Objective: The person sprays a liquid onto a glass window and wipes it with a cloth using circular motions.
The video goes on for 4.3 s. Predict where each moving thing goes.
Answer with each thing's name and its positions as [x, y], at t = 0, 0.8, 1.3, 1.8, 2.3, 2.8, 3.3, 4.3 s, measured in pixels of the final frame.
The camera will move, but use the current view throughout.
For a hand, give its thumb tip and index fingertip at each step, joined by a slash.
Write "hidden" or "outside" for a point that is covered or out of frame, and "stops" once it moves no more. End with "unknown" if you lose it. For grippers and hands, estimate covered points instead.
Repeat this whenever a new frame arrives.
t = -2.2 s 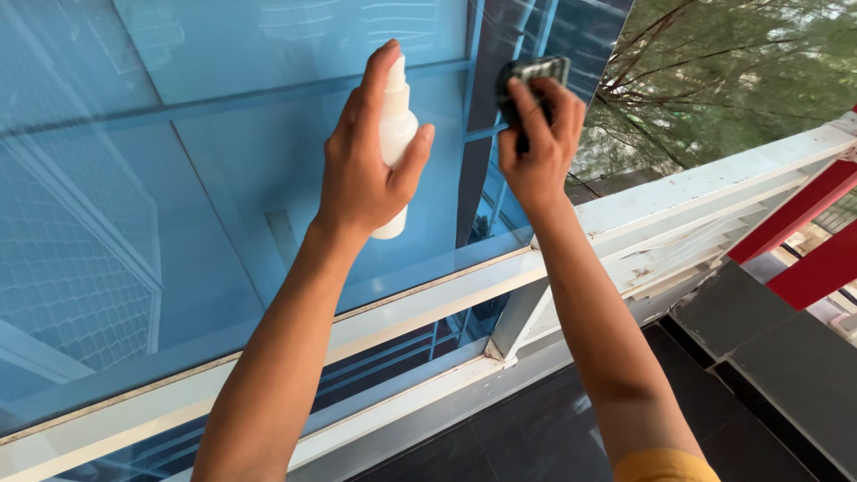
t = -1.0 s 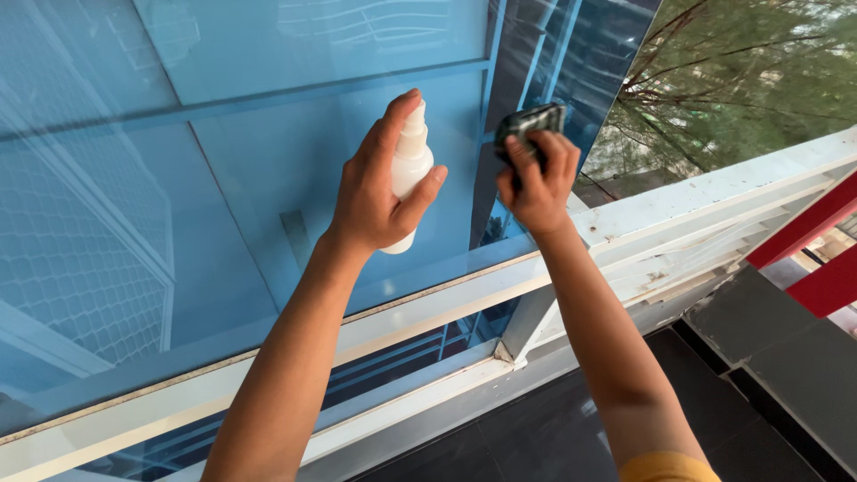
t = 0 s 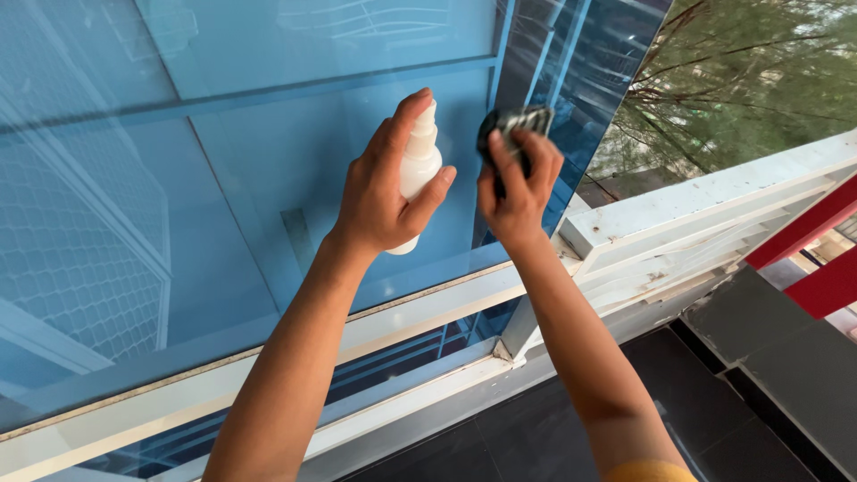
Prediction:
dark checkered cloth: [514, 139] [498, 194] [474, 203] [512, 180] [566, 157] [475, 177] [583, 127] [488, 91]
right hand: [494, 163]/[497, 134] [492, 219]/[488, 197] [464, 229]/[465, 204] [506, 199]/[507, 175] [553, 173]/[561, 149] [445, 212]/[452, 180] [551, 154]/[578, 116] [458, 134]/[455, 88]

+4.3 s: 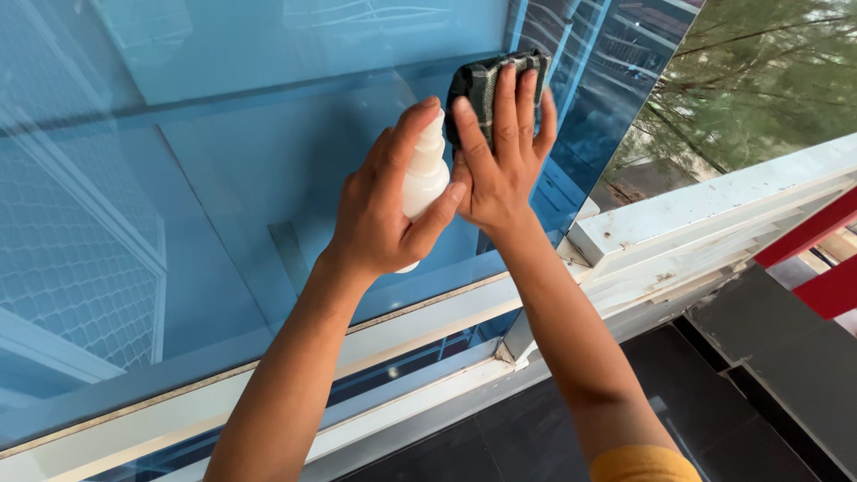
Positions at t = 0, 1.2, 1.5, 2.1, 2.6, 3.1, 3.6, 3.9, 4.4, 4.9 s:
dark checkered cloth: [497, 96] [601, 167] [626, 122] [572, 79] [522, 176] outside [514, 177] [481, 222] [546, 182] [603, 159]
right hand: [463, 143]/[460, 92] [574, 187]/[594, 151] [590, 150]/[613, 105] [546, 134]/[526, 94] [502, 212]/[486, 186] [544, 14]/outside [474, 192]/[517, 159] [441, 244]/[452, 212] [516, 209]/[513, 179] [575, 175]/[608, 140]

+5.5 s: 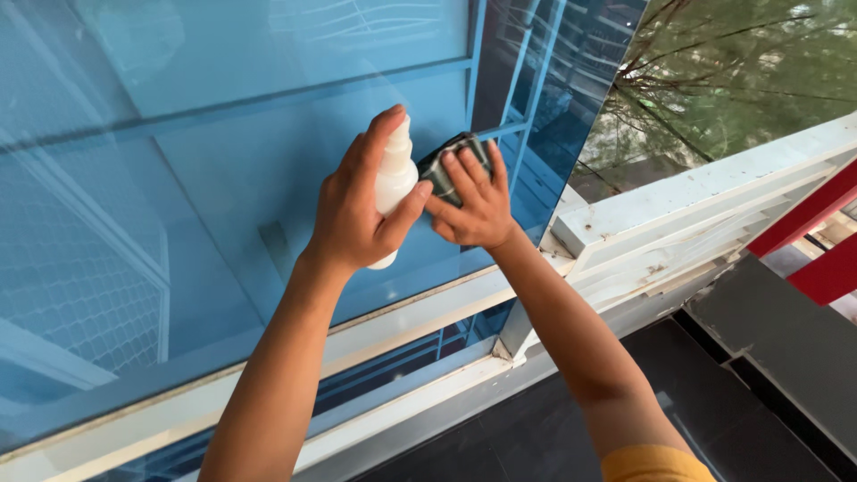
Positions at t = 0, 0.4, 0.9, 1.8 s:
dark checkered cloth: [455, 169] [612, 71] [539, 89] [579, 8]
right hand: [436, 208]/[420, 187] [578, 100]/[603, 53] [504, 126]/[526, 75] [565, 19]/outside

